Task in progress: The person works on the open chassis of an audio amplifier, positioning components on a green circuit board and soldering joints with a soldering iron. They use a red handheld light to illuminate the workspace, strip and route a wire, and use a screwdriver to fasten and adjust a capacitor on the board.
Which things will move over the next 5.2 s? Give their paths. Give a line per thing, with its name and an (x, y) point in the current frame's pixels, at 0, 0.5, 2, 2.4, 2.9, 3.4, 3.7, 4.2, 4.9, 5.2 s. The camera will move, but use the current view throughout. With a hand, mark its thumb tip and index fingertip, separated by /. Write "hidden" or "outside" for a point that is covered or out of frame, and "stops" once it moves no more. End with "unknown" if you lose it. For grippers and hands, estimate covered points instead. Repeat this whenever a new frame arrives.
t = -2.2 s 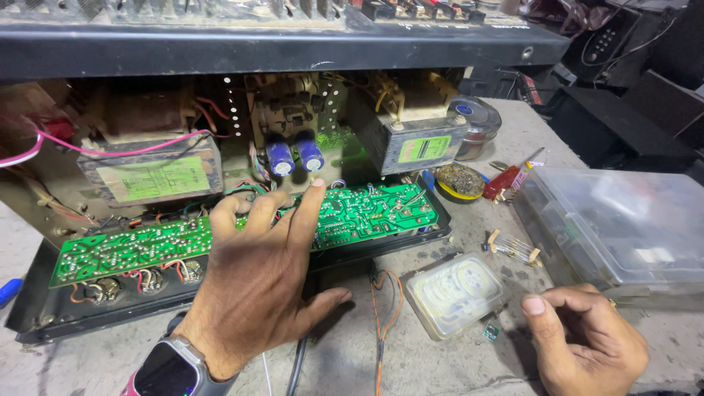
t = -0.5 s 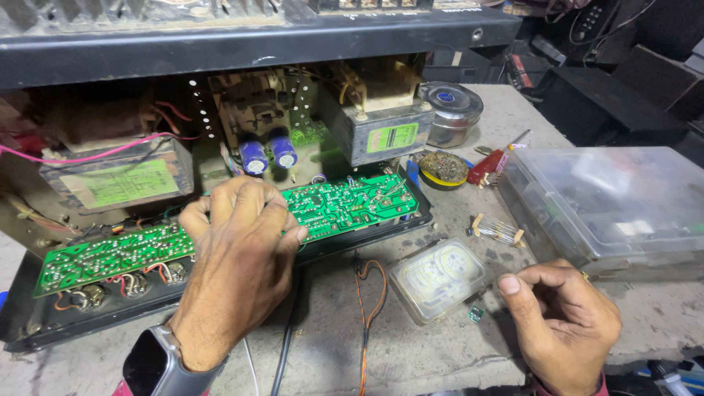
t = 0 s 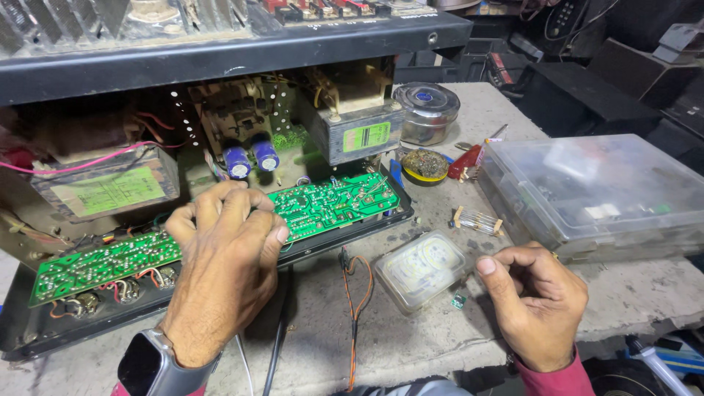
left hand: (281, 236)/(278, 224) (285, 239)/(277, 215) (311, 237)/(290, 229) (317, 238)/(301, 227) (312, 237)/(293, 231) (289, 250)/(276, 241) (291, 260)/(289, 248) outside outside outside
right hand: (485, 260)/(496, 263) (486, 260)/(498, 263) (521, 265)/(529, 269) (524, 267)/(531, 269) (524, 267)/(532, 269) (538, 266)/(546, 273) (625, 316)/(623, 322) outside outside outside

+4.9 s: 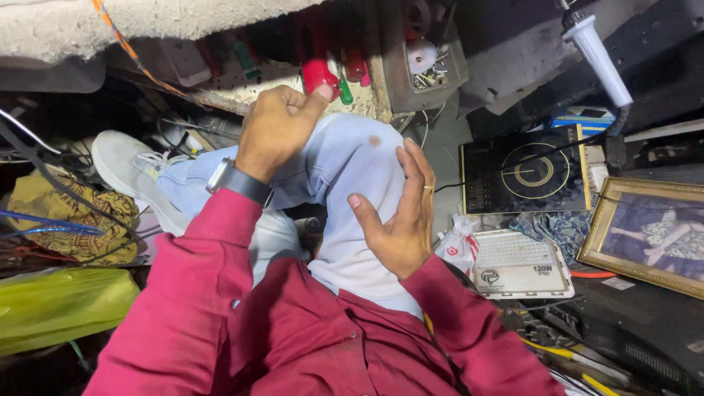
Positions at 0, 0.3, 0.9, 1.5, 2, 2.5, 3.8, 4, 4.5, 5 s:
red handheld flashlight: (318, 68) (317, 69) (301, 185) (339, 228) (344, 238) (351, 242) (402, 208) (400, 198) (394, 203) (398, 199)
left hand: (327, 88)/(304, 115) (334, 52)/(307, 86) (319, 274)/(281, 246) (262, 172)/(254, 180) (285, 132)/(273, 127) (298, 155)/(272, 109) (386, 22)/(361, 55) (377, 20)/(349, 22) (264, 7)/(231, 6) (247, 21)/(209, 4)
right hand: (354, 199)/(403, 149) (362, 198)/(404, 151) (291, 159)/(293, 144) (363, 159)/(315, 179) (377, 167)/(337, 194) (391, 175)/(356, 206) (453, 152)/(400, 153) (445, 138)/(388, 141) (432, 139)/(379, 147) (433, 137)/(374, 147)

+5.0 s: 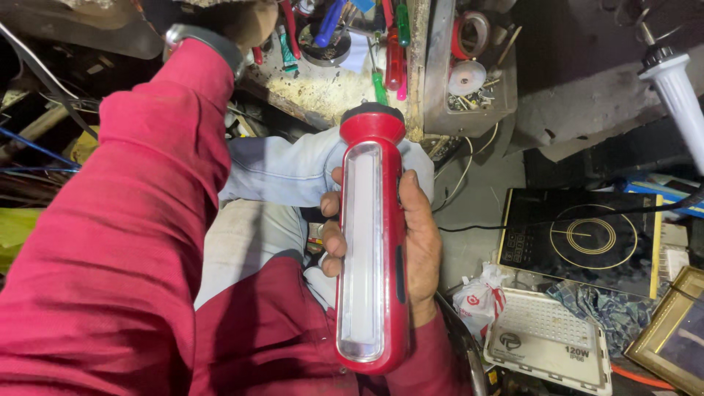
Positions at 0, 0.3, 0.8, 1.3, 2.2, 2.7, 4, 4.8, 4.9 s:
red handheld flashlight: (372, 238) (363, 243) (374, 247) (366, 244) (377, 240) (384, 246) hidden hidden hidden
small pink-handled screwdriver: (401, 79) (401, 79) (401, 79) (401, 79) (385, 75) (375, 73) outside hidden hidden
left hand: (272, 19)/outside (342, 34)/outside (384, 38)/outside (394, 53)/(398, 21) (409, 75)/(390, 52) (382, 74)/(356, 62) unknown
right hand: (416, 175)/(337, 172) (412, 178)/(331, 176) (426, 184)/(349, 177) (415, 181)/(340, 177) (426, 180)/(361, 171) (442, 182)/(364, 179) outside unknown

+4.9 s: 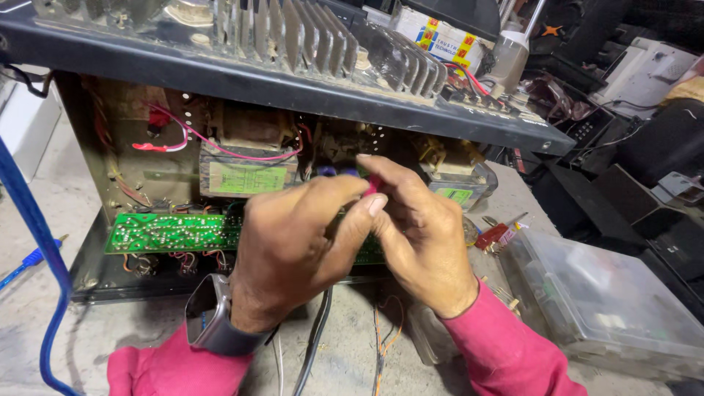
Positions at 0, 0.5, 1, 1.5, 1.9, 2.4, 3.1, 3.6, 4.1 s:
small pink-handled screwdriver: (372, 186) (368, 189) (418, 229) (483, 298) (484, 294) (396, 264) (386, 301) (396, 363) (427, 266)
left hand: (378, 199)/(362, 181) (352, 196)/(343, 189) (361, 286)/(339, 283) (368, 353)/(340, 372) (258, 349)/(255, 328) (316, 342)/(296, 308) (321, 343)/(321, 332) outside outside
right hand: (364, 207)/(372, 151) (360, 207)/(370, 162) (411, 233)/(442, 195) (485, 274)/(508, 258) (493, 269)/(496, 241) (406, 242)/(415, 216) (404, 267)/(394, 262) (397, 316)/(368, 292) (435, 248)/(435, 219)

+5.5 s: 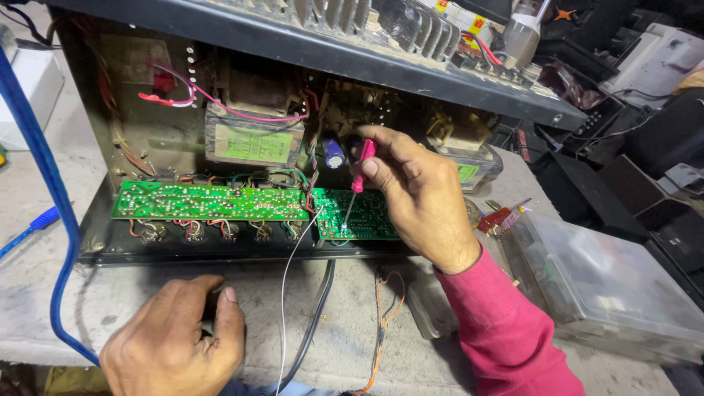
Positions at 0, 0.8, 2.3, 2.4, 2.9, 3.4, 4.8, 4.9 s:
small pink-handled screwdriver: (359, 179) (361, 181) (370, 191) (371, 189) (377, 191) (385, 197) stops
left hand: (224, 289)/(214, 278) (232, 286)/(223, 278) (228, 289)/(219, 298) (224, 291)/(211, 296) (361, 285)/(333, 214) (381, 286)/(359, 191) (375, 280)/(358, 202) (380, 280)/(362, 196)
right hand: (365, 162)/(361, 131) (353, 174)/(357, 137) (365, 174)/(365, 137) (369, 171)/(366, 133) (381, 172)/(375, 136) (384, 176)/(376, 143) (379, 178)/(374, 140) (378, 177)/(374, 140)

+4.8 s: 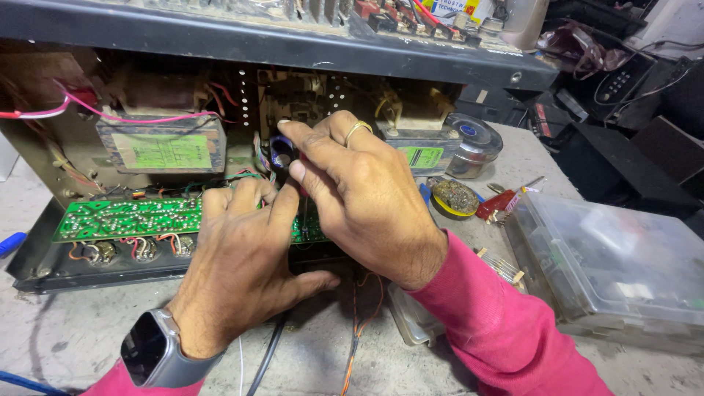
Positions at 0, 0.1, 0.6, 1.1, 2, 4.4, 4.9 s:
small pink-handled screwdriver: (307, 191) (303, 193) (300, 188) (303, 185) (302, 181) hidden outside
left hand: (329, 286)/(298, 198) (332, 285)/(297, 191) (328, 285)/(295, 183) (330, 283)/(287, 166) (327, 281)/(278, 162) unknown
right hand: (297, 167)/(282, 123) (296, 167)/(282, 123) (289, 169)/(276, 133) (305, 166)/(279, 133) (286, 168)/(291, 133) outside outside

